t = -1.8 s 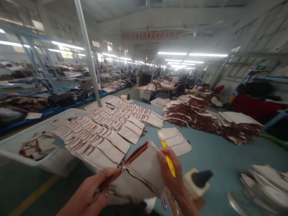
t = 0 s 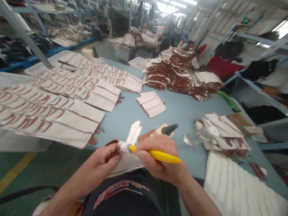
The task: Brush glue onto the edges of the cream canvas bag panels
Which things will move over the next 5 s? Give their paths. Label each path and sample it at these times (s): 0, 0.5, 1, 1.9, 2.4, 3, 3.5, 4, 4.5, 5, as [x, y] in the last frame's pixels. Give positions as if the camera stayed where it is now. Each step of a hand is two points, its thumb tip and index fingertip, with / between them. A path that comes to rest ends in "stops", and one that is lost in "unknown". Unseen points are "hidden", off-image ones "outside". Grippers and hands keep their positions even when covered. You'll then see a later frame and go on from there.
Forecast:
yellow-handled glue brush: [148, 154] [146, 156] [146, 163] [167, 163] [160, 161] [155, 159] [143, 159] [158, 151] [159, 156] [148, 125]
cream canvas bag panel with brown lining: [127, 160] [123, 162] [120, 163] [125, 154] [123, 142] [124, 142] [127, 142] [126, 155] [126, 168] [122, 152]
left hand: [125, 155]/[126, 162] [123, 158]/[126, 159] [120, 161]/[123, 155] [114, 157]/[114, 170] [106, 159]/[114, 167] [108, 160]/[115, 166] [112, 159]/[119, 166] [114, 158]/[114, 169] [117, 164]/[123, 161] [104, 155]/[106, 160]
right hand: [136, 149]/[135, 158] [134, 151]/[131, 161] [146, 169]/[136, 171] [160, 161]/[151, 164] unknown

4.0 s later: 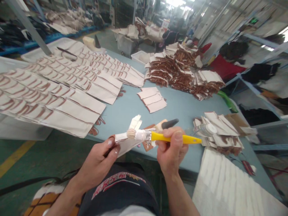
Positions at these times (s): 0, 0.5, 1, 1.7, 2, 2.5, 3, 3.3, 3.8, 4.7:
yellow-handled glue brush: [163, 137] [165, 141] [154, 112] [158, 128] [148, 136] [155, 143] [159, 138] [152, 132] [153, 137] [151, 124]
cream canvas bag panel with brown lining: [129, 143] [131, 152] [127, 138] [125, 154] [130, 153] [127, 150] [124, 136] [122, 130] [123, 132] [130, 138]
left hand: [118, 145]/[118, 155] [121, 149]/[126, 148] [110, 140]/[110, 146] [117, 145]/[120, 145] [121, 142]/[126, 140] [120, 137]/[127, 138] [120, 139]/[126, 139] [116, 140]/[120, 144] [118, 138]/[126, 140] [121, 139]/[128, 137]
right hand: [176, 132]/[161, 142] [160, 143]/[150, 142] [152, 106]/[143, 109] [164, 120]/[153, 129] [145, 134]/[138, 143] [146, 138]/[138, 143] [152, 136]/[144, 138] [161, 121]/[151, 133] [149, 136]/[141, 140] [155, 111]/[150, 124]

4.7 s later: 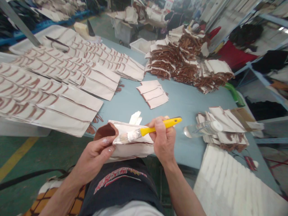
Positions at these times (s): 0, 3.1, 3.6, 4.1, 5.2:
yellow-handled glue brush: [149, 130] [162, 142] [160, 145] [158, 149] [167, 146]
cream canvas bag panel with brown lining: [126, 143] hidden hidden [116, 132] [118, 138]
right hand: [155, 114]/[149, 129] [164, 141]/[161, 141] [158, 144]/[156, 142] [157, 149]/[153, 145] [164, 150]/[159, 147]

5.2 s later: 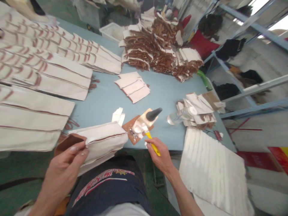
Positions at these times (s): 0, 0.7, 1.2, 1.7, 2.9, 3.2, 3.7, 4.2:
yellow-handled glue brush: [152, 140] [123, 158] [112, 158] [109, 147] [124, 129] [116, 121] [115, 107] [122, 144]
cream canvas bag panel with brown lining: [95, 145] [81, 151] [77, 151] [84, 147] [92, 155] [84, 154] [89, 143] [91, 163]
left hand: [86, 149]/[89, 148] [63, 176]/[76, 175] [60, 173]/[76, 171] [73, 160]/[81, 161] unknown
right hand: [149, 145]/[144, 143] [131, 147]/[125, 159] [117, 146]/[116, 161] [117, 130]/[118, 145] [117, 130]/[112, 130] [108, 118]/[104, 120] [111, 100]/[109, 104] [124, 129]/[117, 147]

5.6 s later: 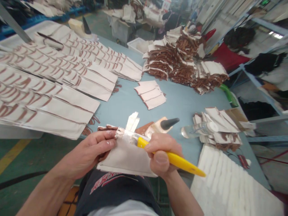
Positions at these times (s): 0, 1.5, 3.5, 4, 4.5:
yellow-handled glue brush: [155, 150] [153, 115] [165, 139] [173, 152] [158, 145]
cream canvas bag panel with brown lining: hidden [131, 140] [129, 145] [134, 149] [129, 148]
right hand: [157, 148]/[142, 151] [152, 111]/[144, 112] [172, 129]/[161, 141] [171, 151]/[157, 151] [155, 144]/[144, 145]

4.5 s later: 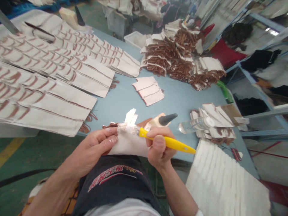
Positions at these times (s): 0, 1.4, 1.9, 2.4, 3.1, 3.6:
yellow-handled glue brush: [158, 139] [175, 152] [151, 173] [151, 152] [150, 134] [148, 121]
cream canvas bag panel with brown lining: [128, 143] [119, 134] [118, 133] [117, 132] [119, 139] [120, 137]
left hand: [122, 141]/[128, 135] [107, 145]/[109, 151] [106, 150]/[110, 161] [107, 151]/[110, 161] [111, 140]/[114, 143] [108, 132]/[118, 132]
right hand: [155, 137]/[144, 139] [180, 152]/[164, 152] [143, 166]/[132, 169] unknown

